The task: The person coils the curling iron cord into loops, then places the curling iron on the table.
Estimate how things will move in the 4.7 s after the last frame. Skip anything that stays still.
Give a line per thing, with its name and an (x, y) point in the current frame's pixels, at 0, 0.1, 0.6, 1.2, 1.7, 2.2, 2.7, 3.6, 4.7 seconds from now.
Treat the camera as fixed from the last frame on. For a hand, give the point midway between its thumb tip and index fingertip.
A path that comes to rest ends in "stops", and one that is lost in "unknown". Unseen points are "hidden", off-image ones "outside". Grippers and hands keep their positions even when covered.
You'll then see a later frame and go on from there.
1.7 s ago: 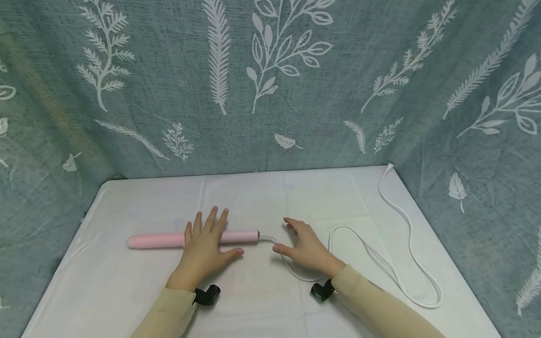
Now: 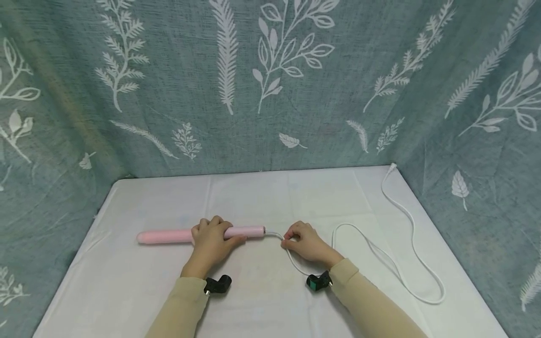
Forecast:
pink curling iron with white cord: (201, 235) (201, 235) (201, 234) (207, 230) (206, 227) (217, 230) (219, 237) (218, 230) (215, 239)
left hand: (230, 231) (230, 230) (228, 230) (229, 223) (228, 215) (237, 221) (242, 231) (236, 226) (239, 230)
right hand: (272, 239) (273, 239) (274, 242) (281, 222) (283, 229) (263, 238) (263, 242) (271, 217) (258, 243)

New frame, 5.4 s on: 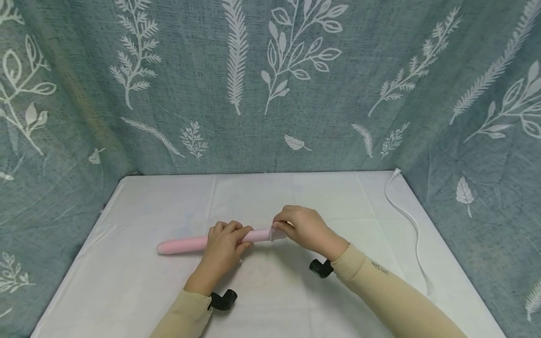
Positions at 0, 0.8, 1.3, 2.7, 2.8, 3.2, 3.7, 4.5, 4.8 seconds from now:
pink curling iron with white cord: (221, 240) (224, 242) (220, 234) (211, 234) (211, 234) (213, 241) (216, 245) (218, 242) (218, 240)
left hand: (243, 235) (244, 240) (238, 229) (234, 221) (235, 223) (237, 232) stops
right hand: (264, 225) (271, 220) (268, 230) (261, 233) (261, 231) (260, 224) (261, 213) (265, 213) (264, 219)

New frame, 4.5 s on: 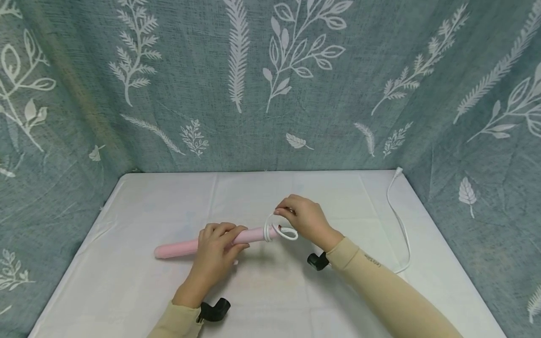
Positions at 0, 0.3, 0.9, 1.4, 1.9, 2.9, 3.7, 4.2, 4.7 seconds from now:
pink curling iron with white cord: (218, 241) (218, 239) (217, 239) (209, 231) (206, 229) (215, 245) (217, 245) (218, 240) (218, 239)
left hand: (239, 237) (238, 235) (237, 231) (231, 221) (228, 216) (238, 238) (238, 242) (238, 237) (237, 234)
right hand: (265, 213) (264, 219) (261, 230) (259, 243) (259, 243) (259, 227) (267, 215) (264, 221) (259, 235)

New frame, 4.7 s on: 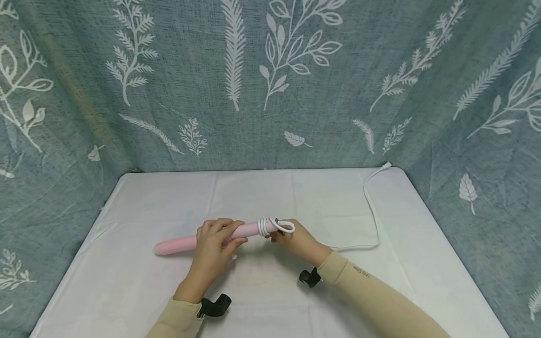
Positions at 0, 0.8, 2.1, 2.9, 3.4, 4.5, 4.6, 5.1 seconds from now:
pink curling iron with white cord: (216, 237) (209, 231) (213, 243) (221, 246) (222, 240) (208, 231) stops
left hand: (236, 232) (231, 218) (238, 235) (242, 243) (241, 237) (228, 219) stops
right hand: (257, 232) (255, 247) (257, 226) (262, 217) (263, 223) (255, 245) stops

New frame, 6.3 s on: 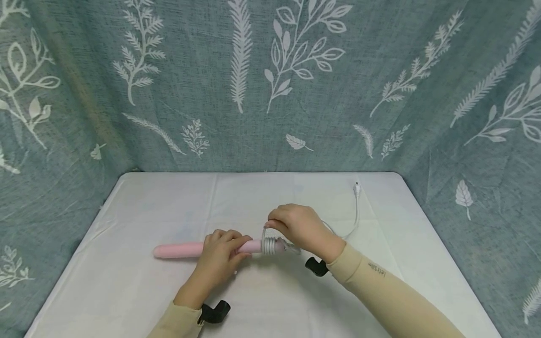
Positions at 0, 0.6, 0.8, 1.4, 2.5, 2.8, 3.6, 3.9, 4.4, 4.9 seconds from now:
pink curling iron with white cord: (220, 249) (222, 246) (221, 244) (220, 239) (203, 230) (205, 232) (218, 242) (222, 245) (229, 252) (230, 247)
left hand: (242, 244) (241, 245) (240, 242) (239, 236) (223, 217) (227, 220) (241, 235) (245, 240) (250, 250) (249, 244)
right hand: (259, 224) (264, 220) (263, 222) (262, 233) (255, 257) (252, 256) (255, 231) (257, 225) (268, 215) (270, 219)

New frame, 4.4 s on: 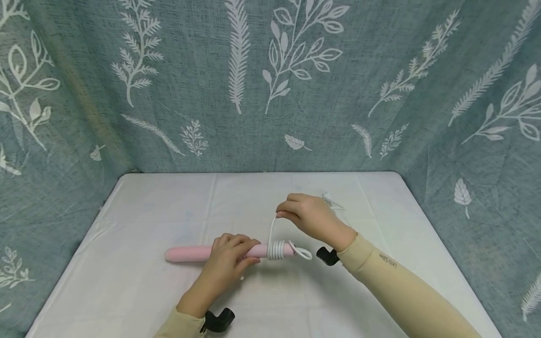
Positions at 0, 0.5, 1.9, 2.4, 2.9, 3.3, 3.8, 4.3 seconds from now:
pink curling iron with white cord: (228, 252) (229, 247) (217, 236) (217, 237) (221, 246) (225, 248) stops
left hand: (250, 250) (248, 244) (235, 225) (237, 227) (244, 240) (246, 242) (246, 247) (247, 248)
right hand: (267, 215) (269, 218) (254, 247) (254, 249) (254, 245) (263, 228) (259, 220) (266, 213)

